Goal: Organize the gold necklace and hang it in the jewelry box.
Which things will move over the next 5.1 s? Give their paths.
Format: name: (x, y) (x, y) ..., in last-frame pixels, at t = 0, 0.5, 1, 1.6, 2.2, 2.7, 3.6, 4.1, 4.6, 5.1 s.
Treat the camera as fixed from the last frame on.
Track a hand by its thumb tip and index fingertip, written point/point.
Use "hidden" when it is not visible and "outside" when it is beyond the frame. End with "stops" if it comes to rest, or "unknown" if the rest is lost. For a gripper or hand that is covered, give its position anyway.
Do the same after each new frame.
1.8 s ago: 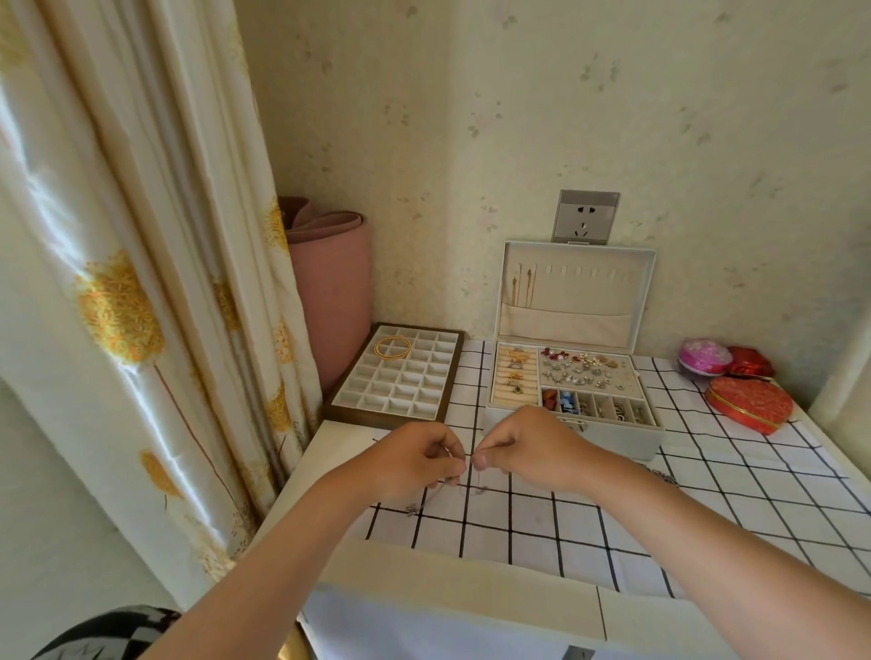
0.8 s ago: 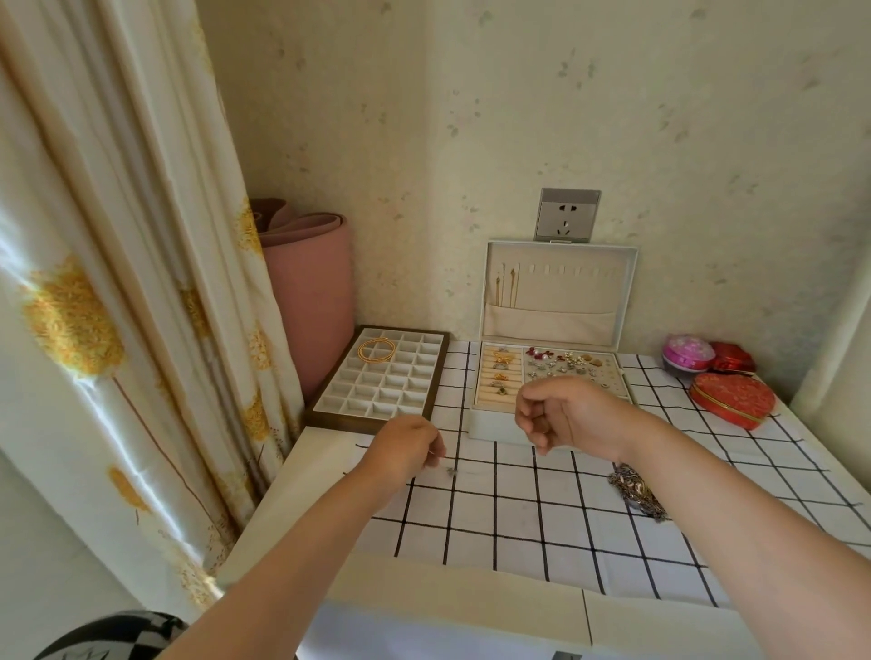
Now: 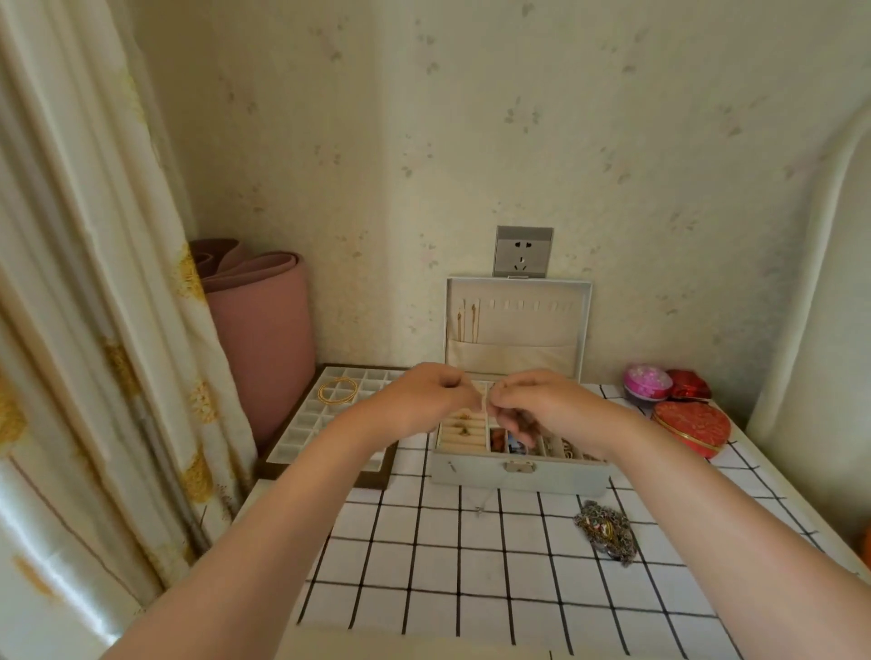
thin silver pendant necklace: (483, 456) (497, 313) (492, 315) (487, 327) (490, 335) (492, 322) stops
small red earring: hidden hidden hidden hidden hidden (504, 366) (495, 380) (501, 391) (493, 370) (494, 353)
left hand: (479, 394)/(479, 409) (481, 292)/(481, 307) (479, 292)/(471, 314) (479, 311)/(470, 332) (479, 336)/(486, 330) (471, 358)/(480, 341) (477, 353)/(484, 338) (476, 357)/(490, 343) (476, 375)/(487, 373) (492, 354)/(493, 354)
right hand: (490, 396)/(490, 418) (512, 285)/(505, 299) (500, 284)/(508, 305) (497, 328)/(496, 347) (495, 366)/(493, 375) (499, 318)/(494, 325) (493, 331)/(484, 327) (494, 372)/(485, 370) (501, 369)/(491, 366) (493, 362)/(491, 349)

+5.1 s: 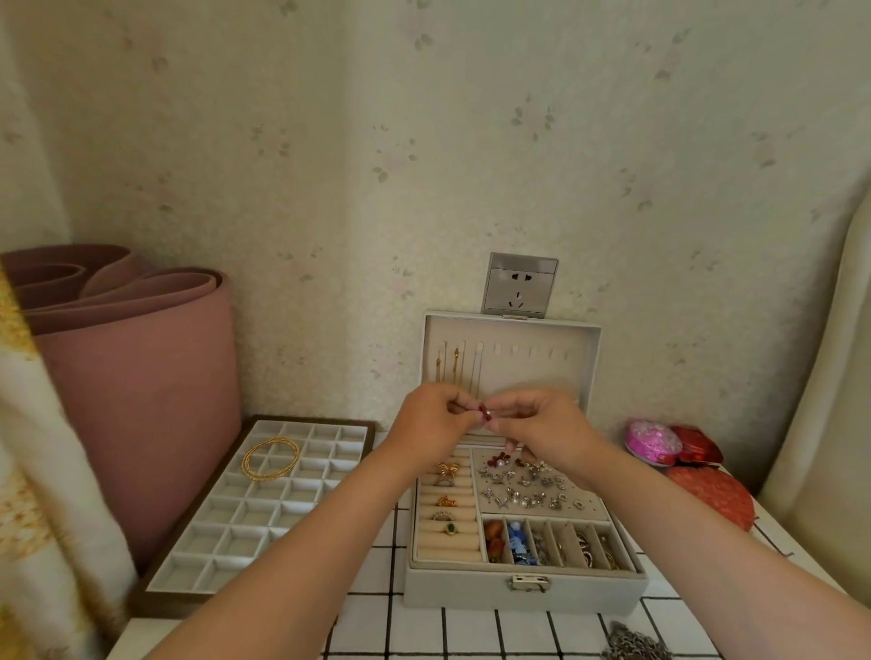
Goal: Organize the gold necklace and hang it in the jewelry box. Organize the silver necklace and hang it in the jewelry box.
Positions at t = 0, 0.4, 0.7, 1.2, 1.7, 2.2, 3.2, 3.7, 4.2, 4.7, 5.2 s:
tangled silver chain bunch: (634, 644) (634, 644) (634, 644) (634, 644) (634, 644) (634, 644) (634, 644) (634, 644) outside outside outside
small red earring: (486, 414) (481, 434) (480, 441) (484, 445) (488, 458) hidden hidden hidden hidden hidden hidden
left hand: (483, 414)/(484, 414) (476, 436)/(482, 436) (482, 440)/(485, 439) (475, 442)/(488, 438) (475, 443)/(488, 436) (474, 441)/(480, 444) (492, 447)/(490, 434) (615, 565)/(617, 568) outside outside outside
right hand: (486, 426)/(482, 408) (487, 439)/(478, 433) (485, 450)/(477, 441) (494, 446)/(487, 448) (490, 448)/(482, 450) (478, 450)/(477, 443) (501, 443)/(497, 449) (639, 596)/(628, 590) outside outside outside

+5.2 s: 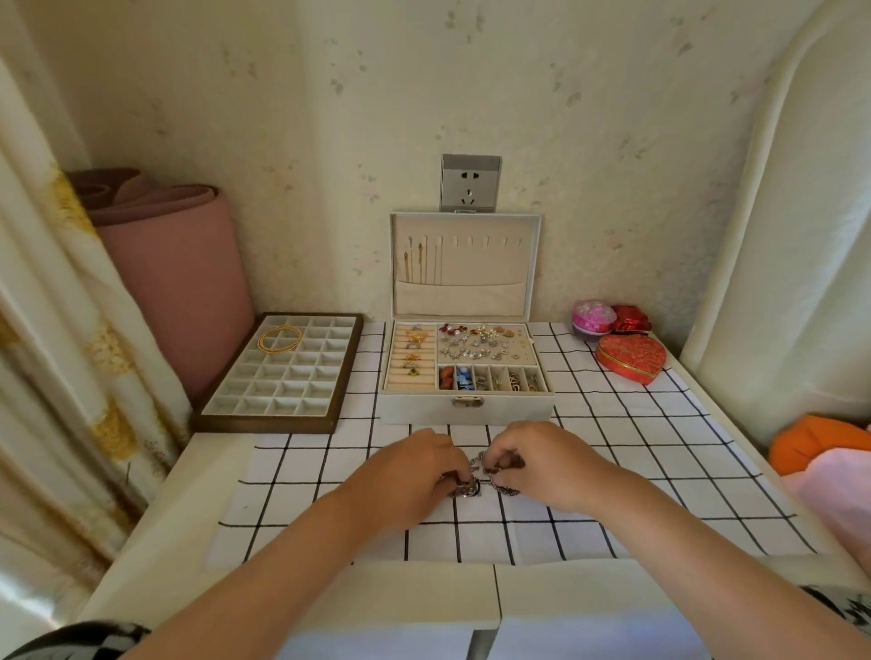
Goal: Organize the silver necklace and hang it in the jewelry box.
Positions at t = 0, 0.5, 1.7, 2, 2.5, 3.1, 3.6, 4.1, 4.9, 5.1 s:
tangled silver chain bunch: (490, 469) (511, 464) (522, 477) (514, 470) (513, 456) (522, 455) (512, 459) (510, 460) (490, 467) (485, 468)
gold and dark jewelry cluster: (467, 486) hidden (404, 476) stops
left hand: (456, 477)/(474, 472) (447, 466)/(422, 463) (472, 439)/(475, 447) (466, 416)/(471, 424) (449, 398)/(451, 408) (436, 490)/(440, 483) (498, 439)/(508, 417) (468, 397)/(474, 424) (434, 399)/(432, 419) (424, 400)/(420, 420)
right hand: (492, 474)/(479, 463) (518, 510)/(485, 431) (525, 467)/(518, 456) (520, 449)/(510, 435) (510, 443)/(514, 438) (502, 404)/(520, 445) (495, 399)/(488, 431) (498, 424)/(494, 421) (506, 417)/(500, 413) (497, 446)/(491, 442)

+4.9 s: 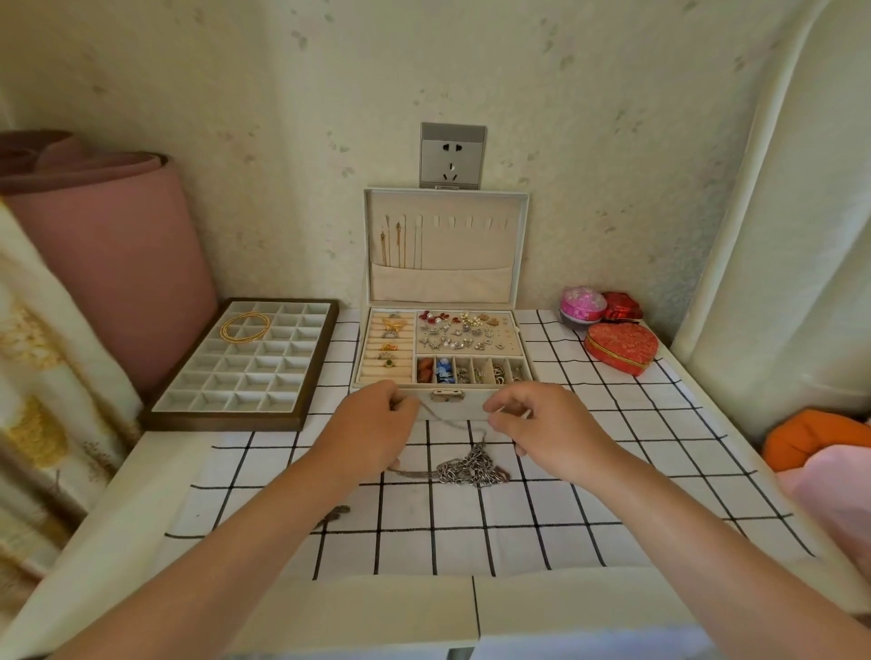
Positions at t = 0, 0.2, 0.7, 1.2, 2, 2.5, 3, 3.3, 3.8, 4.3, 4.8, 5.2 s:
tangled silver chain bunch: (471, 467) (466, 468) (457, 468) (458, 438) (481, 449) (468, 476) (456, 414) (471, 409) (457, 407) (449, 469) (476, 479) (457, 476)
left hand: (410, 395)/(408, 416) (400, 395)/(395, 417) (442, 444)/(442, 440) (401, 393)/(425, 396) (436, 392)/(469, 407) (464, 440)/(463, 451) (423, 375)/(438, 410) (434, 366)/(446, 401) (413, 369)/(415, 405) (431, 444)/(413, 464) (465, 472)/(464, 459) (450, 462)/(456, 446)
right hand: (489, 413)/(482, 409) (478, 445)/(472, 440) (469, 445)/(465, 450) (493, 377)/(493, 435) (498, 400)/(494, 407) (479, 459)/(462, 455) (517, 359)/(507, 362) (527, 360)/(521, 367) (518, 410)/(530, 440) (509, 473)/(545, 467) (503, 479)/(484, 445) (475, 477)/(470, 479)

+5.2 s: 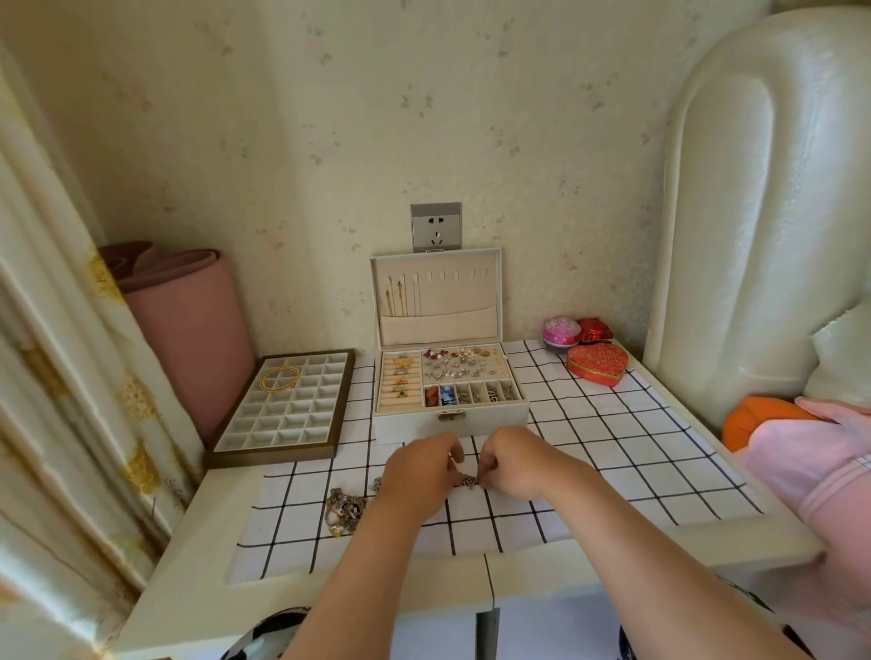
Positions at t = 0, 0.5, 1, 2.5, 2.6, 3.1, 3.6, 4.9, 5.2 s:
tangled silver chain bunch: (465, 479) (442, 433) (443, 437) (452, 438) (457, 435) (464, 433) (463, 447) (441, 476) (443, 472)
left hand: (459, 467)/(462, 455) (415, 412)/(431, 420) (437, 382)/(440, 402) (434, 397)/(447, 409) (446, 398)/(451, 419) (448, 409)/(459, 407) (457, 407)/(458, 408) (443, 397)/(444, 432) (434, 400)/(443, 411)
right hand: (481, 479)/(477, 481) (497, 417)/(488, 418) (466, 426)/(471, 433) (472, 411)/(469, 420) (474, 404)/(468, 413) (474, 403)/(464, 398) (471, 406)/(463, 415) (473, 406)/(491, 412) (484, 419)/(493, 413)

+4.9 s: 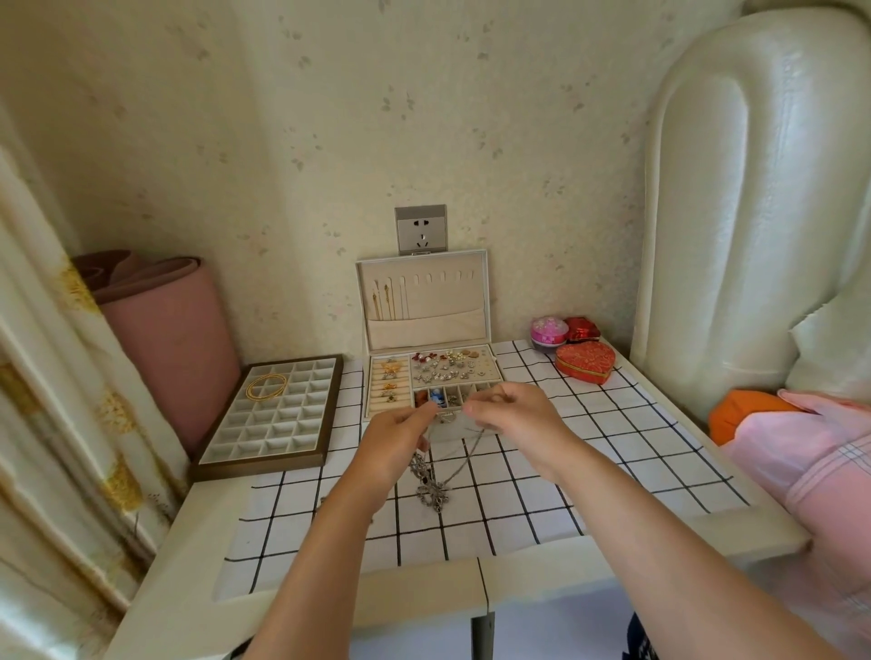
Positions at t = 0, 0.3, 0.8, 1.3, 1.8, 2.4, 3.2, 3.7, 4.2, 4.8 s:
tangled silver chain bunch: (431, 480) (434, 476) (431, 469) (445, 479) (465, 492) (481, 481) (453, 462) (454, 454) (456, 465) (469, 445)
left hand: (432, 401)/(433, 436) (423, 405)/(433, 415) (413, 399)/(405, 421) (434, 475)/(438, 421) (436, 449)/(448, 467) (473, 472)/(474, 469) (460, 403)/(467, 437) (450, 426)/(478, 415) (444, 417)/(457, 410) (451, 416)/(463, 416)
right hand: (462, 409)/(480, 414) (474, 421)/(483, 415) (489, 388)/(481, 386) (498, 394)/(500, 412) (529, 405)/(526, 434) (497, 482)/(470, 467) (462, 443)/(460, 437) (458, 438)/(455, 431) (457, 437)/(445, 442) (465, 419)/(458, 403)

